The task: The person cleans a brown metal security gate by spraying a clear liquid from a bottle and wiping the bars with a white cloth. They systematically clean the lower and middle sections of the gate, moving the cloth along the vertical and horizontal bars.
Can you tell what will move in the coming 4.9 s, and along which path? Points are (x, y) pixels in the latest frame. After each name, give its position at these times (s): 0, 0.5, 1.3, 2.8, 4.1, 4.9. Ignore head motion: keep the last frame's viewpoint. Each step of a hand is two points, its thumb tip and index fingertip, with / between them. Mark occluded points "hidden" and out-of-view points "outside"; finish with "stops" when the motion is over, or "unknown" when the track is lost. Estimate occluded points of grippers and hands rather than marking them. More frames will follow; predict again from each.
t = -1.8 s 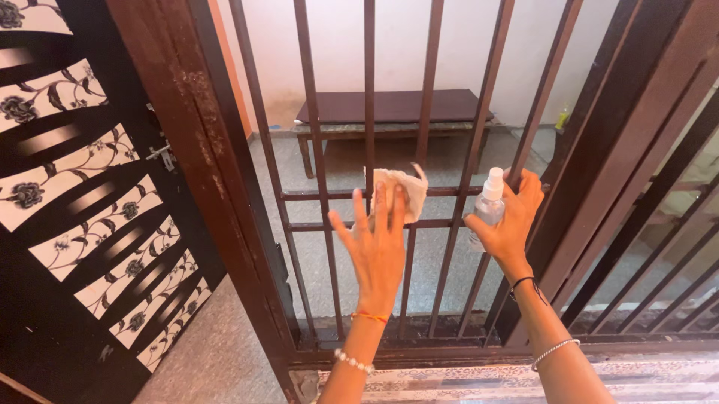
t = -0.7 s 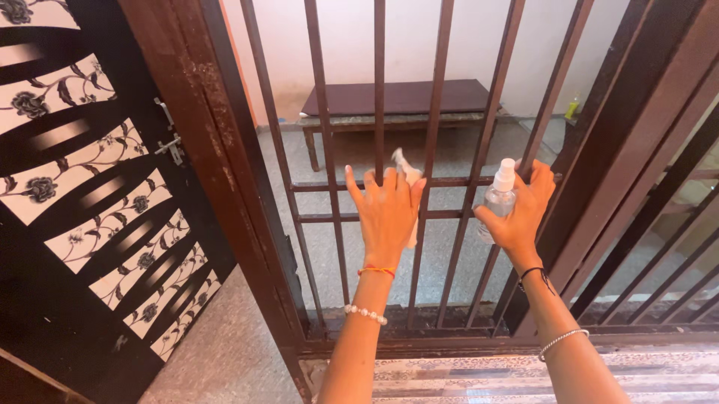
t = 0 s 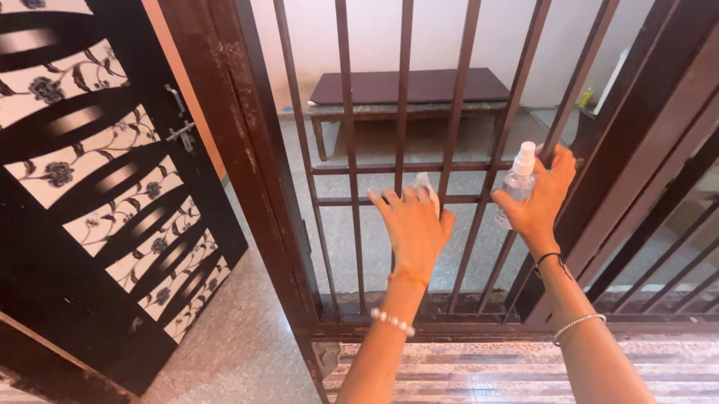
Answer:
white cloth: (426, 191) (419, 199) (359, 206) (362, 198) (366, 147) (371, 179)
left hand: (445, 211)/(418, 189) (441, 237)/(422, 194) (365, 210)/(351, 221) (386, 218)/(386, 191) (393, 174)/(380, 158) (377, 216)/(376, 180)

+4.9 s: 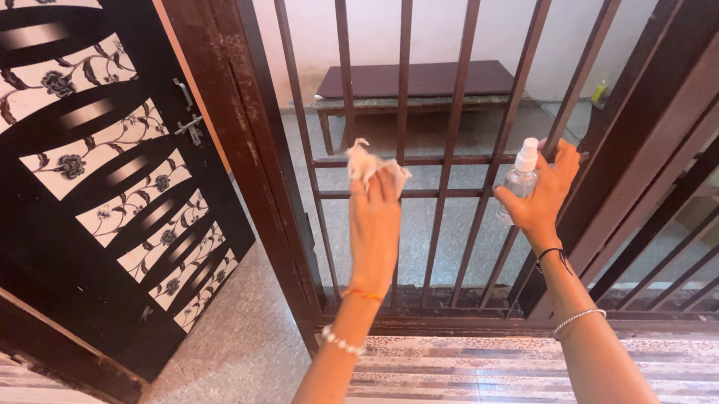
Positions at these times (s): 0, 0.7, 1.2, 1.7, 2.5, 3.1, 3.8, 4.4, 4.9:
white cloth: (373, 168) (332, 150) (332, 153) (339, 193) (298, 153) (315, 216) (351, 193) (355, 194) (400, 170)
left hand: (378, 206)/(378, 169) (339, 185)/(337, 170) (345, 184)/(336, 176) (351, 213)/(340, 194) (319, 157)/(304, 157) (331, 217)/(318, 223) (358, 204)/(348, 202) (361, 197)/(349, 211) (408, 170)/(386, 176)

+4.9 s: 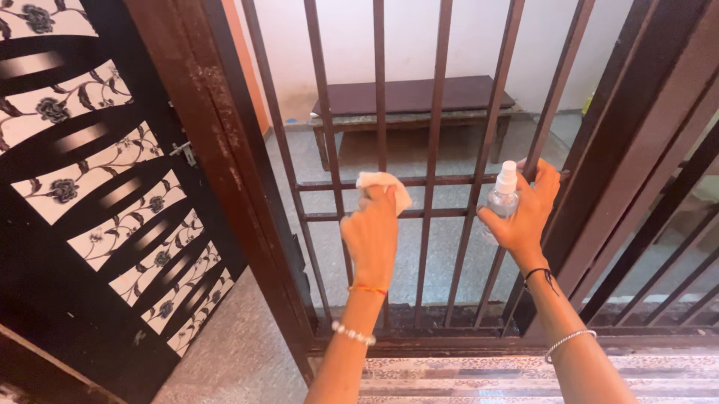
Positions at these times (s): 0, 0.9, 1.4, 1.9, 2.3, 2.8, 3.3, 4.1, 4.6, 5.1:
white cloth: (384, 189) (385, 206) (431, 181) (436, 207) (471, 186) (466, 219) (443, 286) (435, 237) (434, 214) (417, 296)
left hand: (391, 188)/(371, 195) (391, 205)/(376, 218) (442, 180)/(420, 191) (448, 203)/(436, 218) (474, 198)/(467, 208) (470, 228)/(461, 237) (455, 290)/(444, 304) (416, 235)/(410, 228) (430, 219)/(420, 219) (425, 299)/(403, 286)

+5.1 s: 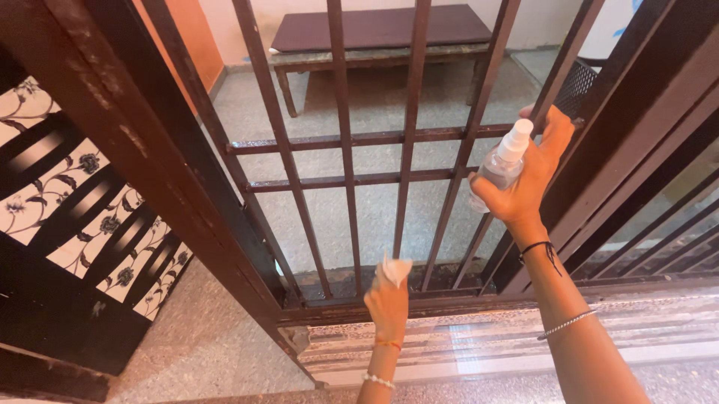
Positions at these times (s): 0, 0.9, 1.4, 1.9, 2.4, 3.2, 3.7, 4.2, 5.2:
white cloth: (395, 270) (358, 203) (364, 249) (332, 301) (321, 222) (273, 246) (284, 254) (313, 311) (305, 299)
clear spray bottle: (501, 165) (505, 164) (512, 164) (514, 169) (523, 166) (517, 170) (521, 166) (520, 162) (526, 158)
left hand: (404, 273)/(380, 260) (355, 198)/(331, 192) (369, 251)/(348, 244) (331, 301)/(317, 297) (322, 214)/(301, 217) (275, 246)/(232, 239) (288, 246)/(265, 240) (314, 315)/(296, 302) (358, 298)/(332, 294)
right hand: (476, 177)/(500, 158) (478, 176)/(503, 154) (484, 172)/(539, 115) (482, 177)/(528, 138) (494, 170)/(551, 112) (486, 178)/(532, 135) (487, 177)/(518, 160) (490, 173)/(534, 132) (489, 168)/(531, 159)

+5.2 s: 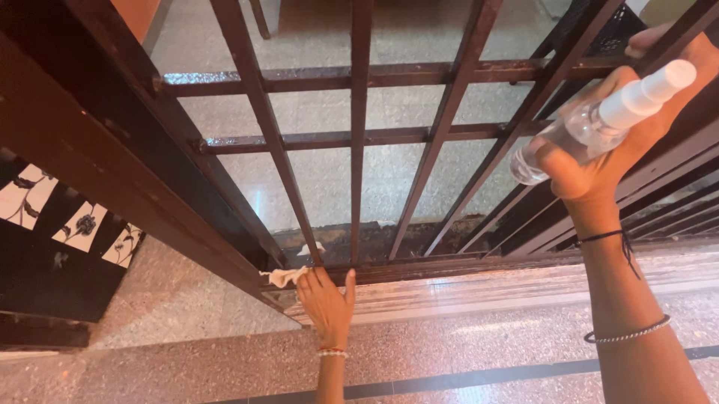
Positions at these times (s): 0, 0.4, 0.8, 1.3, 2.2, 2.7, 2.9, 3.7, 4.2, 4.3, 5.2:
white cloth: (291, 275) (294, 282) (338, 265) (420, 245) (448, 256) (331, 251) (325, 258) (403, 303) (426, 324) (427, 280) (627, 149)
clear spray bottle: (593, 126) (592, 135) (588, 131) (587, 134) (583, 146) (585, 140) (614, 151) (448, 327) (455, 341) (453, 351) (335, 216)
left hand: (351, 273)/(321, 269) (318, 283)/(307, 273) (397, 285)/(373, 266) (459, 287)/(446, 264) (480, 307)/(464, 264) (366, 289)/(347, 248) (343, 285)/(338, 259) (397, 314)/(396, 289) (421, 337)/(411, 313) (453, 365)/(435, 326) (355, 225)/(340, 203)
right hand: (538, 136)/(598, 127) (542, 142)/(598, 127) (539, 140)/(593, 124) (543, 147)/(601, 109) (542, 152)/(604, 108) (543, 159)/(602, 109) (573, 158)/(628, 131) (449, 337)/(427, 288) (445, 349)/(428, 308) (437, 344)/(432, 300) (619, 186)/(640, 151)

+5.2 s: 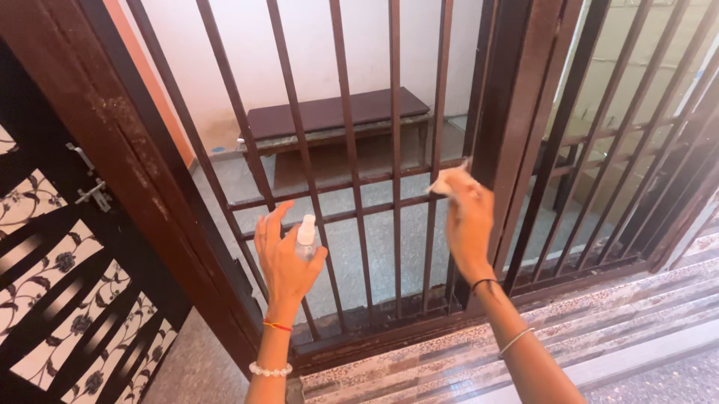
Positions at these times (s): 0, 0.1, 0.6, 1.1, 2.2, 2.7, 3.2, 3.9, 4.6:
white cloth: (453, 182) (459, 189) (447, 179) (451, 180) (467, 165) (419, 151) (427, 201) (455, 215) (414, 220)
right hand: (461, 202)/(456, 181) (450, 211)/(437, 185) (450, 216)/(433, 182) (445, 206)/(435, 176) (462, 193)/(450, 152) (410, 177)/(398, 149) (418, 227)/(404, 189) (447, 239)/(445, 201) (417, 218)/(411, 205)

